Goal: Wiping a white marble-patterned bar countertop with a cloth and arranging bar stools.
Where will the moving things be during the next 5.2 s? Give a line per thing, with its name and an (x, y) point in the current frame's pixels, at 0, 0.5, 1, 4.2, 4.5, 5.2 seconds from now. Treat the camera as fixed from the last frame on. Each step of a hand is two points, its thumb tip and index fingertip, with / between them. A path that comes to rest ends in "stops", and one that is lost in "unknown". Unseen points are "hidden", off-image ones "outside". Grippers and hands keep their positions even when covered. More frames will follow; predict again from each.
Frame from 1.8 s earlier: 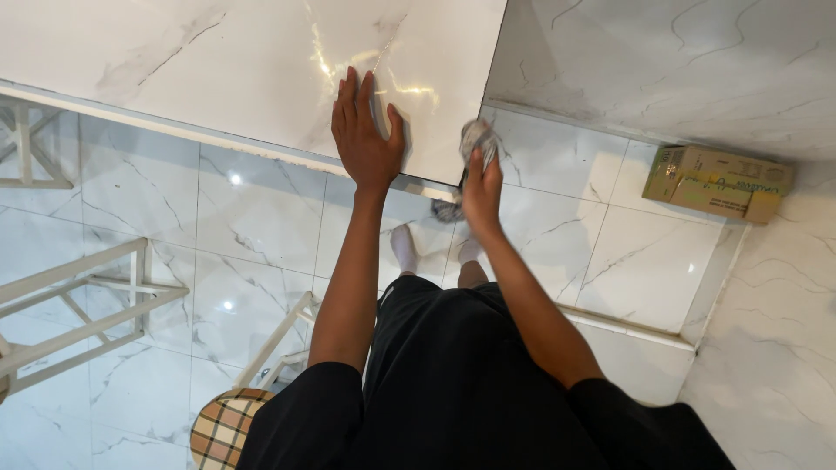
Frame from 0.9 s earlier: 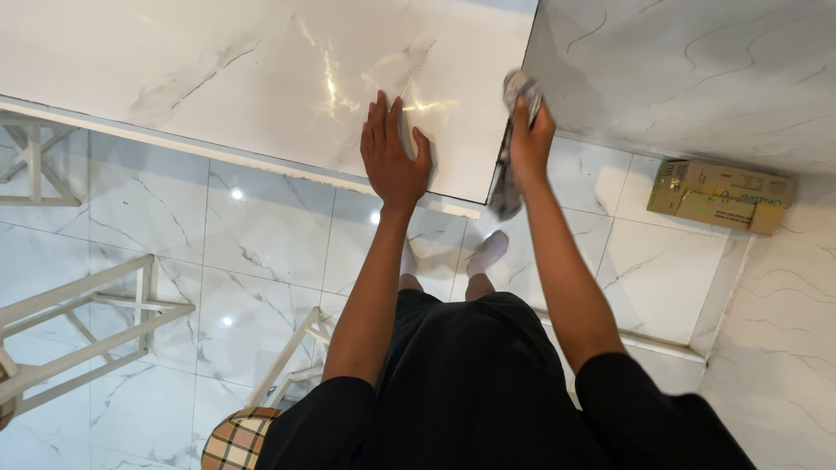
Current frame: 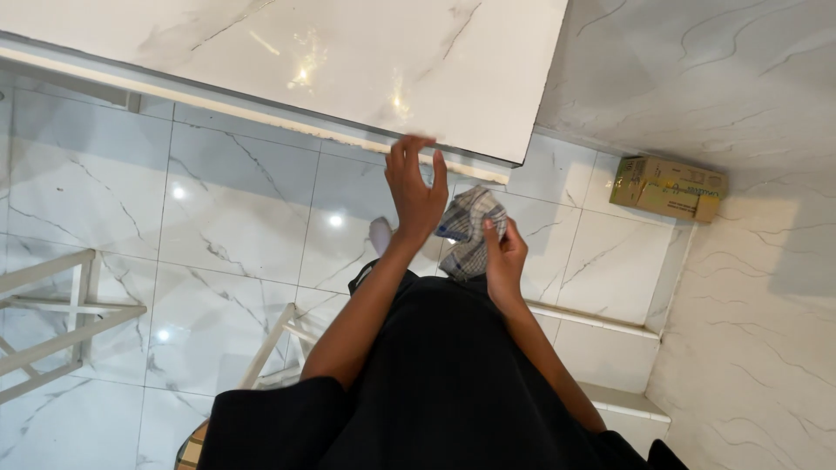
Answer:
checkered cloth: (470, 228) (417, 159) (437, 156) outside outside outside
left hand: (444, 157)/(436, 141) (419, 164)/(409, 159) (433, 159)/(424, 157) outside outside outside
right hand: (486, 223)/(480, 212) (546, 83)/(530, 66) (493, 41)/(478, 35) unknown

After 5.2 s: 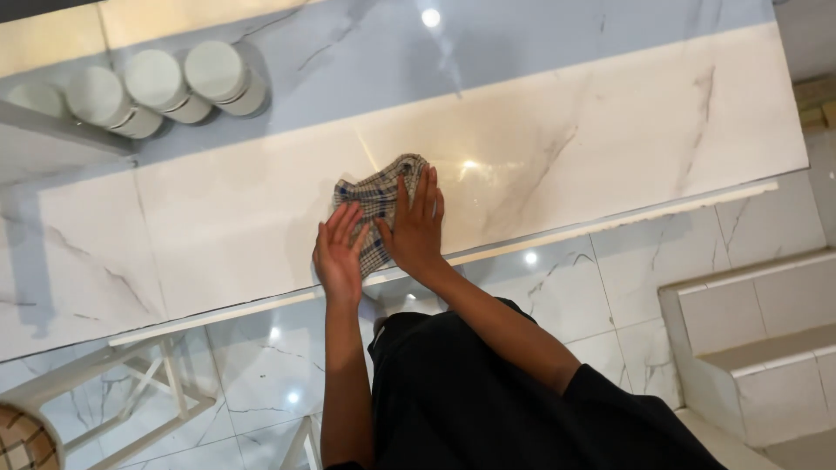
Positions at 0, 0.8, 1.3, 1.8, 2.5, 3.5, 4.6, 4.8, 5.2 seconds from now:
checkered cloth: (376, 209) (522, 180) (528, 139) (671, 68) (746, 77) (362, 273) outside outside outside
left hand: (318, 226)/(346, 206) (371, 208)/(390, 212) (470, 185)/(455, 167) (480, 182)/(462, 162) (481, 184)/(465, 165) (432, 443)/(429, 437) (231, 462)/(242, 456) (171, 459)/(180, 453) outside/(30, 469)
right hand: (380, 216)/(410, 173) (527, 190)/(536, 153) (526, 127)/(528, 111) (681, 25)/outside (775, 47)/(801, 26) (336, 279)/(317, 250) outside outside outside

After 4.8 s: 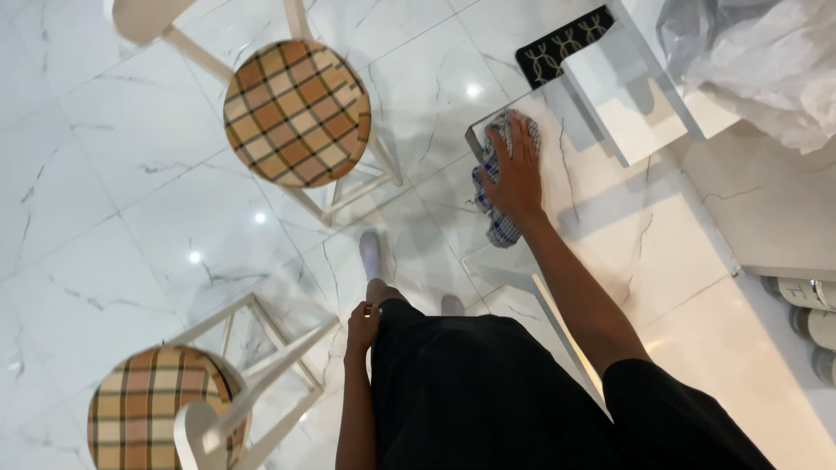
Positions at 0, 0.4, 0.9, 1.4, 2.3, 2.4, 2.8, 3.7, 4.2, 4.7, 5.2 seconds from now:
checkered cloth: (500, 176) (485, 139) (486, 117) (474, 100) (461, 125) (456, 120) hidden hidden (708, 23) (797, 69) outside
left hand: (375, 304)/(374, 303) (333, 182)/(335, 182) (343, 162)/(333, 170) (392, 101)/(388, 110) outside outside outside outside outside outside outside
right hand: (482, 171)/(489, 131) (465, 134)/(484, 101) (462, 114)/(488, 87) (478, 76)/(485, 82) (491, 118)/(474, 133) (473, 116)/(456, 128) (544, 29)/(523, 40) outside (715, 23)/(699, 32) (798, 77)/(777, 79) outside

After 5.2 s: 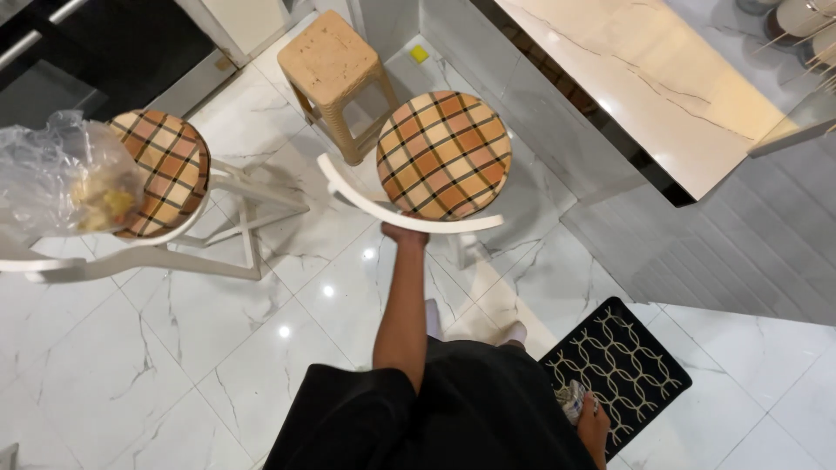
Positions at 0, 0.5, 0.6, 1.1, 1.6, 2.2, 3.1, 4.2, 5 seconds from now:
checkered cloth: (571, 401) (561, 378) (557, 369) (565, 316) (701, 121) (704, 23) outside outside (720, 74)
white bar stool with plaid seat: (444, 157) (337, 219) (310, 230) (267, 279) (267, 279) (267, 279) hidden hidden hidden
left hand: (384, 217)/(397, 213) (240, 284)/(265, 286) (208, 315)/(233, 317) (152, 296)/(171, 295) (204, 189)/(209, 183) (471, 28)/(472, 23) outside (397, 60)/(399, 72) (399, 105)/(396, 117)
right hand: (591, 388)/(579, 398) (582, 362)/(576, 369) (577, 352)/(573, 371) (582, 293)/(579, 299) (712, 106)/(766, 103) (677, 35)/(705, 10) outside outside (692, 77)/(715, 78)

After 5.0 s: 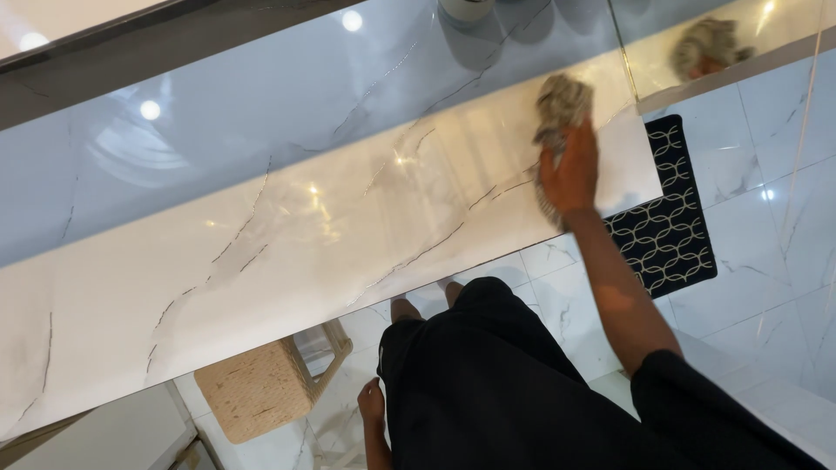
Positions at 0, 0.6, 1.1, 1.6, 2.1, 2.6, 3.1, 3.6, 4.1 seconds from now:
checkered cloth: (559, 124) (565, 141) (520, 134) (550, 157) (463, 141) (343, 240) (185, 275) (224, 142) (216, 219)
left hand: (374, 376)/(379, 375) (380, 367)/(387, 366) (393, 373)/(400, 372) (383, 380)/(387, 387) (307, 387)/(317, 380) (308, 398)/(315, 392) (326, 397)/(334, 392) (329, 400)/(340, 392) (313, 409)/(325, 403)
right hand: (545, 152)/(559, 130) (556, 157)/(567, 129) (521, 161)/(513, 130) (541, 185)/(555, 151) (439, 158)/(455, 121) (335, 247)/(329, 211) (187, 292)/(154, 261) (221, 158)/(204, 119) (209, 232)/(179, 200)

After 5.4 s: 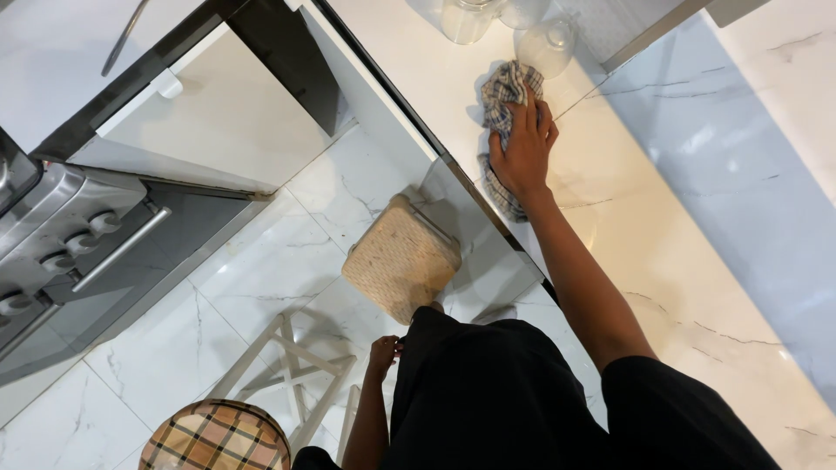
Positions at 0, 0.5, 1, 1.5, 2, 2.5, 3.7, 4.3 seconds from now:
checkered cloth: (504, 117) (447, 112) (359, 42) (351, 52) (642, 245) (631, 316) (668, 196) (447, 140)
left hand: (397, 336)/(402, 337) (395, 338)/(401, 338) (386, 353)/(393, 351) (397, 370)/(406, 370) (404, 338)/(409, 335) (438, 370)/(442, 372) (404, 334)/(407, 337) (390, 339)/(396, 344)
right hand: (495, 136)/(508, 105) (444, 135)/(443, 105) (360, 63)/(350, 31) (361, 77)/(346, 47) (640, 252)/(655, 231) (625, 338)/(636, 313) (662, 201)/(679, 180) (453, 167)/(447, 138)

